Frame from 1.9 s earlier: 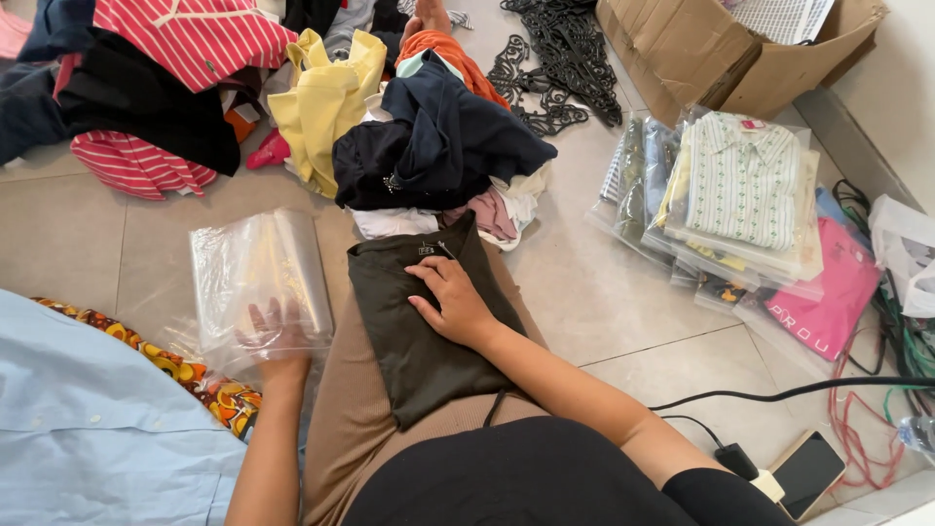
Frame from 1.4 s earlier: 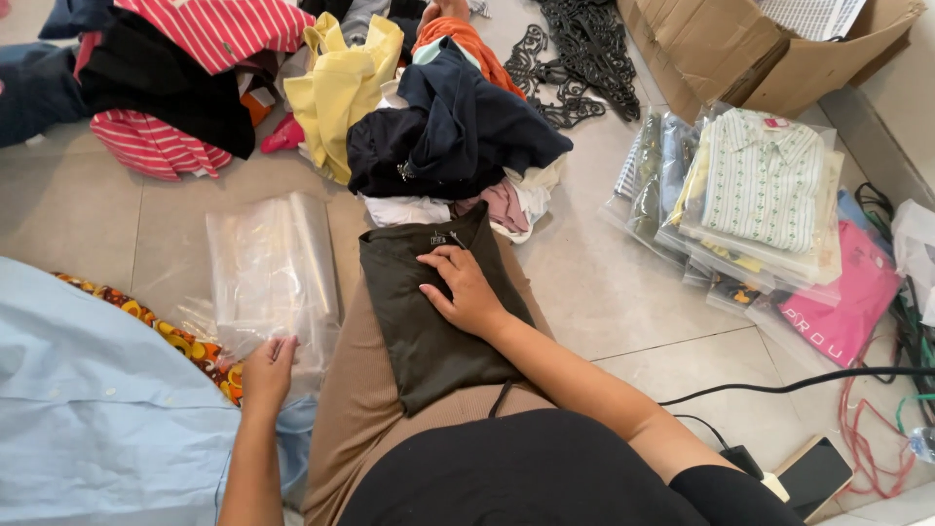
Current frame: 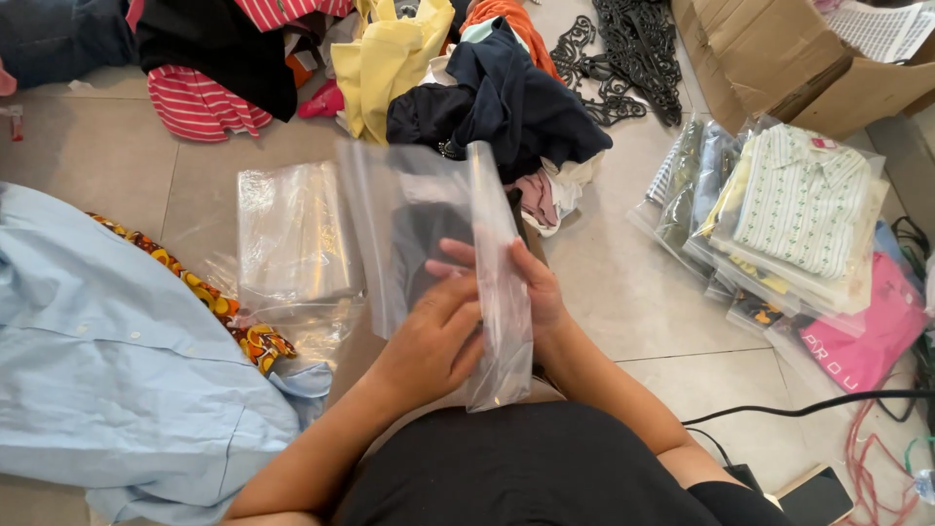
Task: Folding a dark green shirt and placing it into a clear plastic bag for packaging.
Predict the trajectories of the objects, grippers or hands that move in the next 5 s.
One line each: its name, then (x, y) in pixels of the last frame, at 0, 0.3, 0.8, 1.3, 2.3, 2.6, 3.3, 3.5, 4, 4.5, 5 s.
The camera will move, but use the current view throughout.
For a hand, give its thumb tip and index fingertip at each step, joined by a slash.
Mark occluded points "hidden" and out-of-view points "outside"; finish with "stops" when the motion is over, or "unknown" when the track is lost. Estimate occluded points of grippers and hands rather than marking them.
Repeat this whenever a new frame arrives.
clear plastic bag: (438, 256) (481, 291) (362, 215) (349, 255) (371, 261) (370, 261) (392, 249) (423, 238) (442, 243) (428, 268) (416, 268)
left hand: (486, 334)/(491, 307) (434, 304)/(395, 232) (276, 267)/(279, 260) (496, 307)/(467, 310) (479, 306)/(468, 300) (479, 305)/(467, 304) (485, 311)/(463, 312) (490, 320)/(468, 316) (508, 313)/(494, 325) (492, 260)/(478, 286) (482, 248)/(478, 275)
right hand: (514, 240)/(446, 235) (553, 277)/(502, 241) (596, 204)/(535, 196) (473, 335)/(475, 283) (454, 319)/(473, 296) (457, 315)/(463, 295) (468, 313)/(471, 319) (481, 311)/(489, 319) (502, 313)/(518, 321) (488, 269)/(491, 299) (481, 257)/(491, 283)

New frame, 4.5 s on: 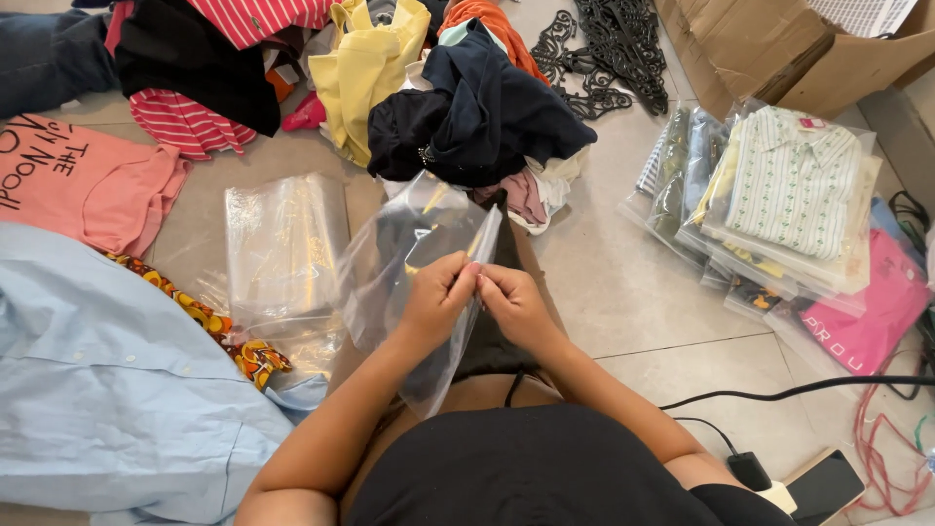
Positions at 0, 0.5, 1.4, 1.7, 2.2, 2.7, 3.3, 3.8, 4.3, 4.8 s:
left hand: (478, 265)/(466, 292) (470, 252)/(467, 280) (471, 262)/(469, 294) (470, 257)/(467, 292) (468, 255)/(448, 289) (481, 296)/(453, 296) (471, 308)/(459, 304) (467, 316)/(458, 300) (463, 322)/(451, 297) (443, 326)/(448, 310)
right hand: (476, 275)/(479, 304) (470, 261)/(481, 287) (476, 261)/(483, 289) (476, 253)/(478, 283) (450, 302)/(462, 297) (457, 296)/(460, 307) (469, 288)/(469, 310) (468, 284)/(463, 302) (474, 283)/(470, 309) (456, 299)/(453, 282)

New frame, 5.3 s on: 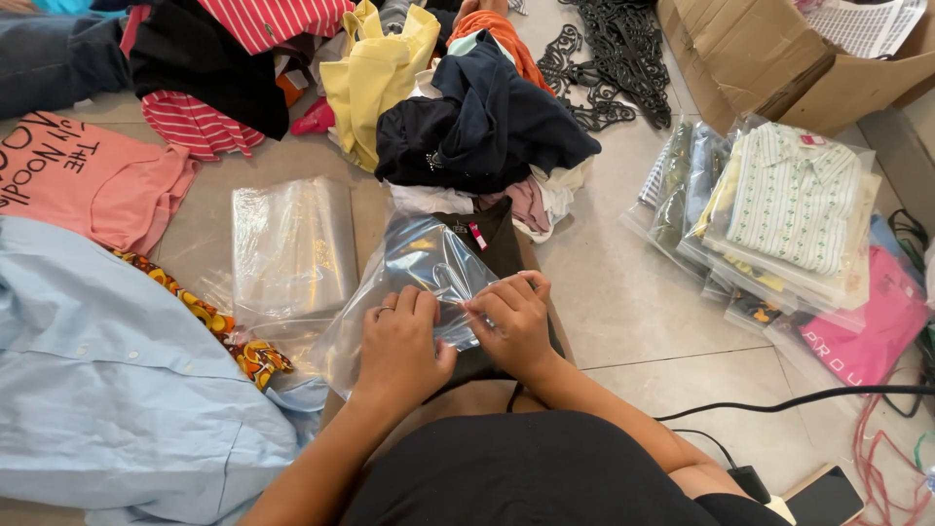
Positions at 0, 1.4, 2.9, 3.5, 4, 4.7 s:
clear plastic bag: (409, 289) (423, 281) (427, 257) (308, 245) (97, 139) (308, 279)
left hand: (443, 347)/(435, 324) (386, 335)/(381, 326) (418, 326)/(416, 310) (256, 281)/(250, 275) (131, 227)/(108, 244) (353, 305)/(351, 278)
right hand: (462, 301)/(467, 307) (511, 268)/(518, 273) (491, 284)/(497, 280) (530, 240)/(527, 214) (539, 245)/(538, 221) (501, 283)/(518, 255)

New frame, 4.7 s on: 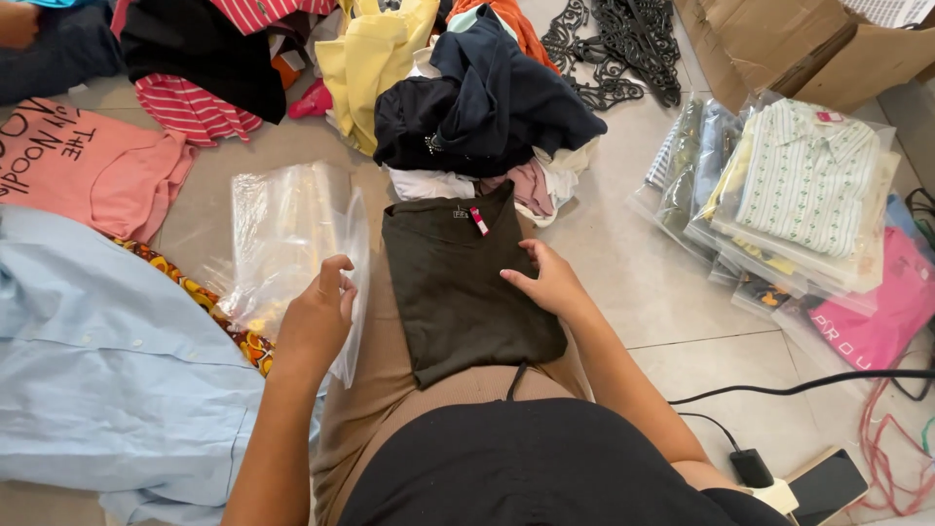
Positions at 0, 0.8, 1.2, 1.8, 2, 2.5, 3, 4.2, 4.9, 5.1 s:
dark green shirt: (467, 288) (467, 288) (467, 288) (467, 288) (467, 288) (467, 294) (471, 295) (655, 275) (487, 291) (481, 294)
clear plastic bag: (307, 270) (327, 247) (350, 250) (378, 231) (383, 227) (412, 229) (425, 232) (434, 247) (380, 253) (407, 239)
left hand: (354, 297)/(350, 269) (382, 293)/(365, 274) (394, 330)/(385, 279) (383, 285)/(391, 239) (390, 287)/(400, 239) (442, 257)/(453, 245) (455, 246)/(462, 243) (491, 299)/(476, 251) (460, 276)/(467, 249) (433, 260)/(450, 229)
right hand: (503, 273)/(521, 245) (493, 274)/(499, 224) (505, 272)/(493, 252) (510, 269)/(491, 254) (514, 265)/(491, 255) (476, 276)/(466, 269) (443, 289)/(469, 285) (663, 275)/(658, 269) (530, 317)/(512, 300) (519, 321)/(507, 309)

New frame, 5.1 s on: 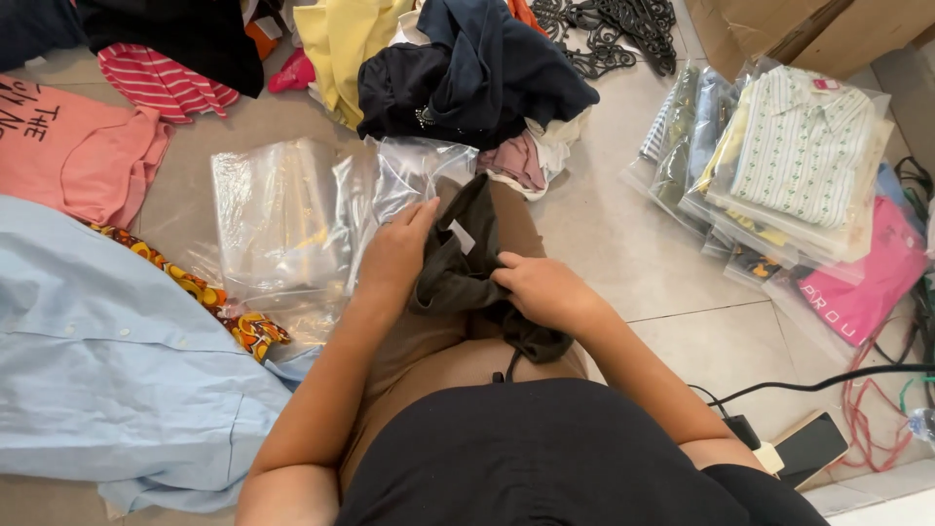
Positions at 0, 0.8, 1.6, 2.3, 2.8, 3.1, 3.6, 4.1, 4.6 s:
dark green shirt: (475, 266) (500, 271) (526, 256) (503, 250) (483, 252) (482, 251) (480, 257) (506, 276) (494, 269)
clear plastic bag: (397, 212) (422, 204) (446, 205) (426, 193) (418, 204) (423, 211) (408, 199) (419, 210) (424, 210)
left hand: (425, 233)/(442, 200) (461, 243)/(497, 204) (467, 239)/(499, 220) (457, 234)/(456, 228) (476, 243)/(477, 240) (488, 250)/(490, 246) (497, 251)/(501, 251) (477, 228)/(475, 229) (460, 264)/(444, 243)
right hand: (515, 293)/(503, 281) (518, 262)/(512, 256) (550, 265)/(541, 249) (521, 267)/(517, 256) (492, 278)/(487, 262) (491, 282)/(488, 273) (503, 270)/(509, 263) (509, 273)/(514, 258) (504, 290)/(508, 272)

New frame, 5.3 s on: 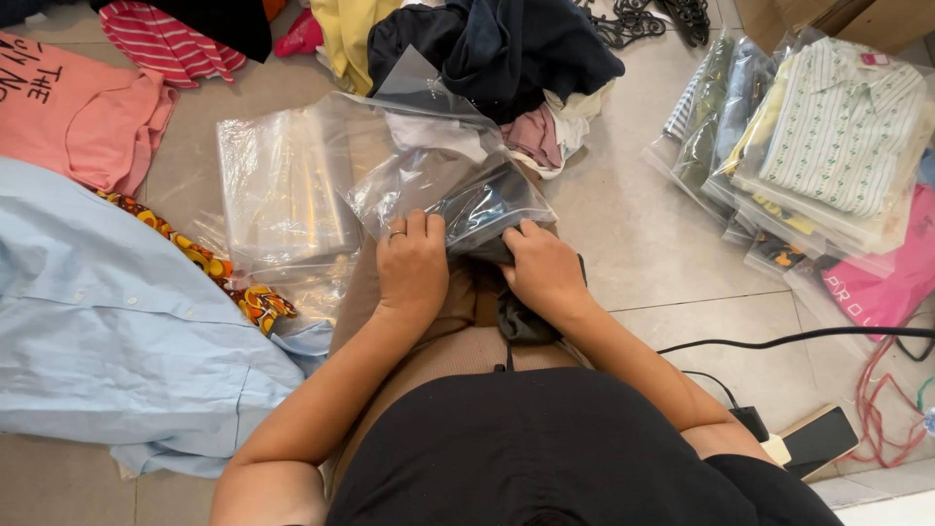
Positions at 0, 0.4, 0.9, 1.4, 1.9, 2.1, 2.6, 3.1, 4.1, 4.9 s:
dark green shirt: (497, 241) (493, 228) (521, 208) (566, 244) (503, 241) (486, 234) (480, 231) (484, 232) (490, 249) (526, 239)
clear plastic bag: (438, 168) (449, 174) (526, 179) (568, 212) (487, 218) (470, 208) (472, 196) (476, 200) (481, 213) (520, 212)
left hand: (434, 230)/(438, 232) (499, 214)/(502, 216) (607, 273)/(606, 270) (523, 293)/(513, 305) (425, 216)/(458, 226) (407, 167)/(440, 168) (438, 178)/(422, 166) (438, 211)/(446, 226) (421, 213)/(411, 215) (556, 309)/(558, 281)
right hand: (504, 261)/(514, 249) (502, 265)/(506, 258) (529, 246)/(537, 235) (566, 233)/(581, 218) (512, 251)/(519, 234) (498, 255)/(505, 232) (480, 239)/(490, 215) (482, 234)/(487, 210) (490, 260)/(500, 239) (543, 251)/(546, 225)

